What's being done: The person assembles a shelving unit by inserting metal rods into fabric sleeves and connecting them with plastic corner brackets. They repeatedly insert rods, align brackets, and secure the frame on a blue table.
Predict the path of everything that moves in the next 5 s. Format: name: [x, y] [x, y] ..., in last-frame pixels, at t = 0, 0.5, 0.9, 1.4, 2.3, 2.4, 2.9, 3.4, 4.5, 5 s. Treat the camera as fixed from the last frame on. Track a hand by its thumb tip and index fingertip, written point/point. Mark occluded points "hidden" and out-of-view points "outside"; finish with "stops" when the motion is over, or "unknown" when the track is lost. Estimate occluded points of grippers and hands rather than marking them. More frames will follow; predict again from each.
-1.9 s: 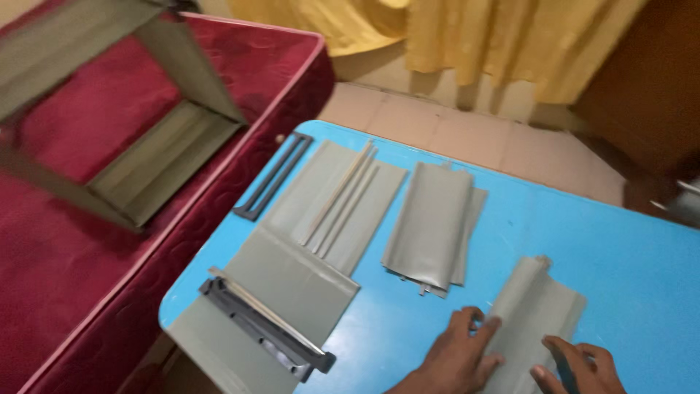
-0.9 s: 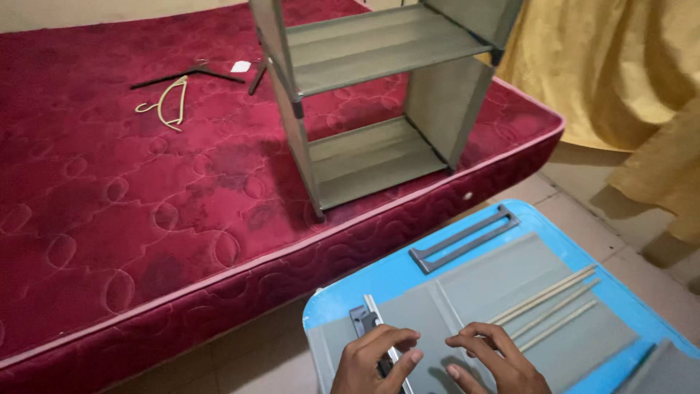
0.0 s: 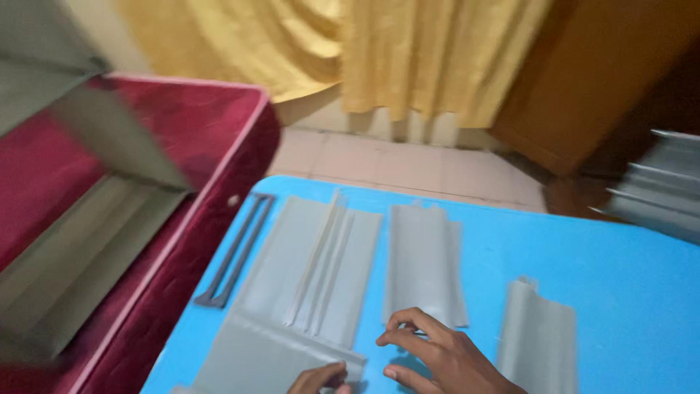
L-shaped grey fabric shelf section with rods and brackets: [663, 186] [663, 186] [663, 186] [663, 186] outside outside outside outside outside outside
left hand: [346, 385]/[344, 366] outside/[492, 380] outside outside outside outside outside outside outside outside
right hand: [386, 371]/[382, 346] outside/[657, 384] outside outside outside outside outside outside outside outside

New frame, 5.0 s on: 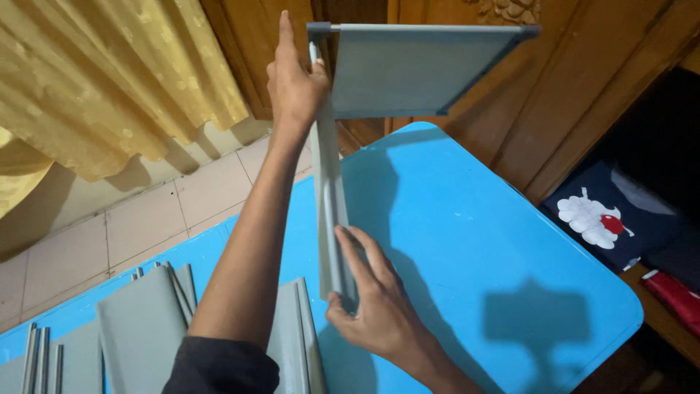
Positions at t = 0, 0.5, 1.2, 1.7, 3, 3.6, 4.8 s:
L-shaped grey fabric shelf section with rods and brackets: [355, 98] [336, 170] [371, 232] [372, 247] [384, 272] [384, 277] [391, 280]
left hand: [315, 61]/[284, 13] [288, 124]/[259, 101] [294, 191]/[281, 197] [299, 213]/[299, 207] [315, 245]/[326, 246] [312, 255]/[317, 245] [314, 267]/[314, 256]
right hand: [335, 296]/[342, 226] [454, 278]/[434, 239] [530, 251]/[503, 225] [408, 251]/[405, 227] [328, 254]/[330, 246] [326, 274]/[325, 239] [323, 275]/[328, 262]

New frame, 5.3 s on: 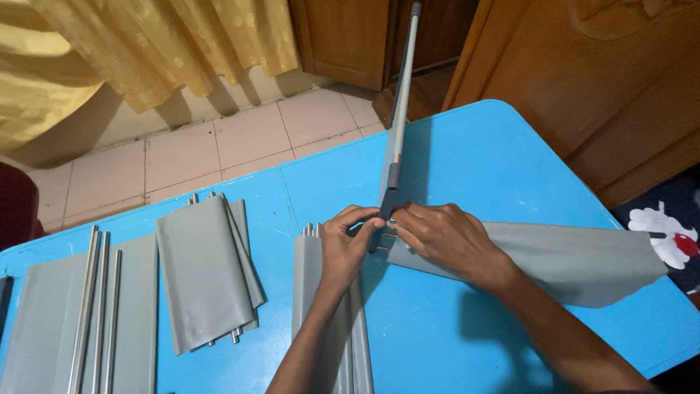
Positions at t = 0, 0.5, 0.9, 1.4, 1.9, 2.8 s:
right hand: [398, 231]/[397, 221] [397, 232]/[399, 217] [397, 229]/[400, 221] [399, 234]/[402, 222] [401, 230]/[407, 222] [406, 239]/[417, 218]

